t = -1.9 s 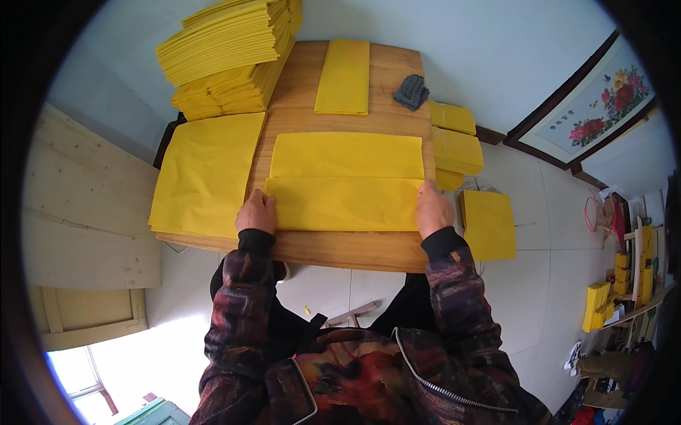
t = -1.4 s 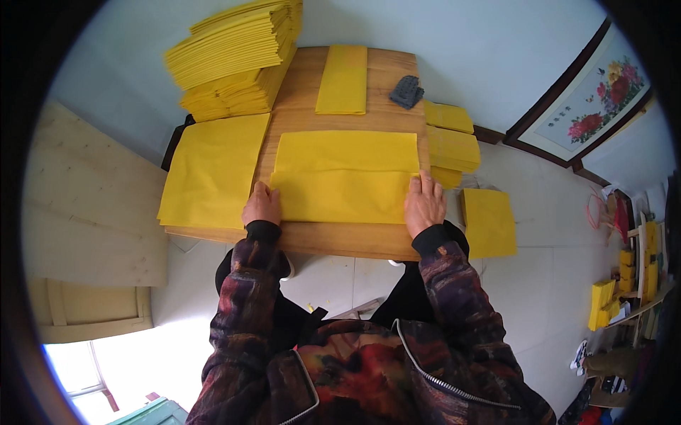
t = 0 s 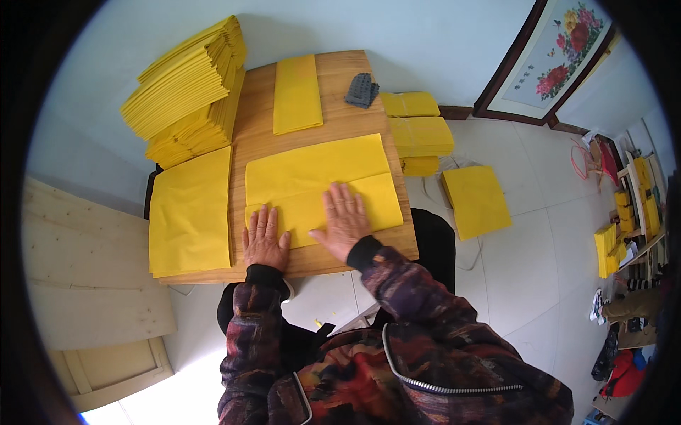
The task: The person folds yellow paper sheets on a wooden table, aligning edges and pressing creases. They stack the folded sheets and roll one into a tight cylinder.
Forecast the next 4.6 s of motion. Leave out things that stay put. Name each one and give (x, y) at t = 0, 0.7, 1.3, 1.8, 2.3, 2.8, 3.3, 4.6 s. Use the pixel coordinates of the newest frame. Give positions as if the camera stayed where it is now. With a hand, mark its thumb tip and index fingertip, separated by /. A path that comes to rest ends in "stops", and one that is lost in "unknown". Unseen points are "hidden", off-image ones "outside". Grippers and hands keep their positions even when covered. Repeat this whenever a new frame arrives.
yellow paper sheet: (321, 189) (322, 187) (319, 191) (310, 219) (307, 217) (309, 224) (328, 227) (331, 232)
left hand: (286, 235)/(271, 210) (286, 234)/(272, 210) (288, 232)/(273, 209) (296, 272)/(292, 259) (289, 269)/(277, 248) (326, 275)/(319, 260) (314, 252)/(299, 228) (285, 290)/(280, 253)
right hand: (313, 231)/(328, 192) (309, 233)/(314, 197) (377, 214)/(390, 183) (368, 214)/(367, 206) (349, 253)/(349, 236) (366, 190)/(354, 172) (371, 226)/(369, 204) (406, 273)/(400, 239)

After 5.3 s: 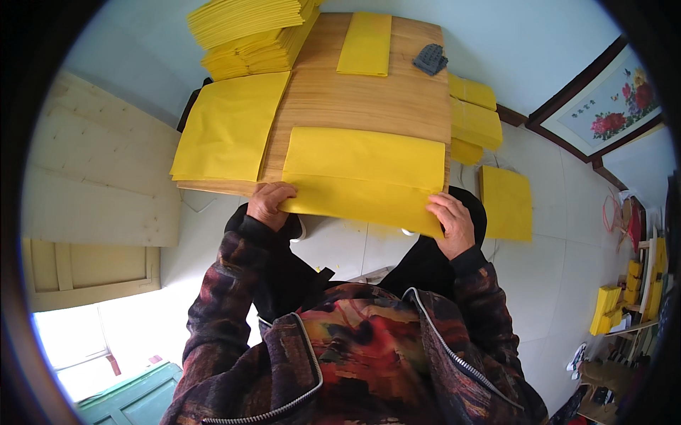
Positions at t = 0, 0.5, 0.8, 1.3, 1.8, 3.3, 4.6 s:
left hand: (290, 202)/(294, 195) (292, 170)/(292, 163) (291, 164)/(285, 160) (287, 163)/(280, 163) (293, 163)/(280, 165) (299, 160)/(283, 164) (371, 163)/(370, 143)
right hand: (432, 219)/(432, 209) (436, 190)/(438, 187) (434, 183)/(440, 190) (434, 182)/(441, 188) (438, 179)/(445, 183) (441, 177)/(448, 181) (377, 180)/(383, 150)

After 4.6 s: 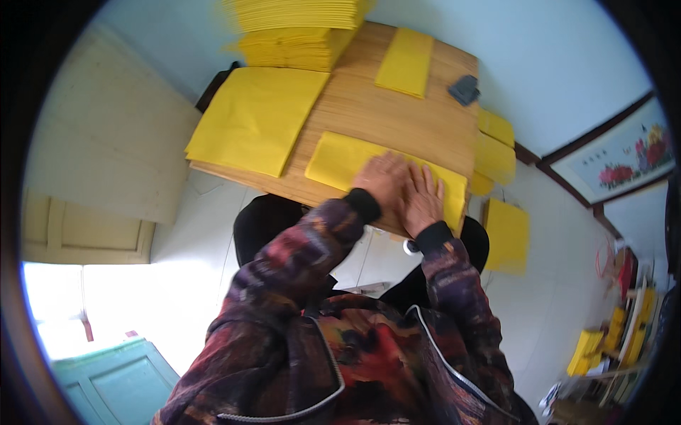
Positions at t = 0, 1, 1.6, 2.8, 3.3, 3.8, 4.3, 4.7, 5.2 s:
yellow paper sheet: (385, 180) (387, 179) (387, 180) (370, 184) (366, 185) (387, 181) stops
left hand: (393, 179)/(396, 160) (381, 178)/(374, 148) (368, 177)/(364, 147) (351, 173)/(345, 141) (347, 169)/(345, 140) (352, 170)/(352, 144) (356, 172)/(359, 145) (359, 174)/(361, 146) (370, 175)/(367, 147)
right hand: (396, 197)/(406, 169) (393, 199)/(405, 170) (376, 194)/(388, 169) (330, 224)/(329, 213) (331, 227)/(330, 219) (365, 215)/(365, 199) (382, 200)/(383, 188) (386, 195)/(387, 183) (406, 194)/(415, 173)

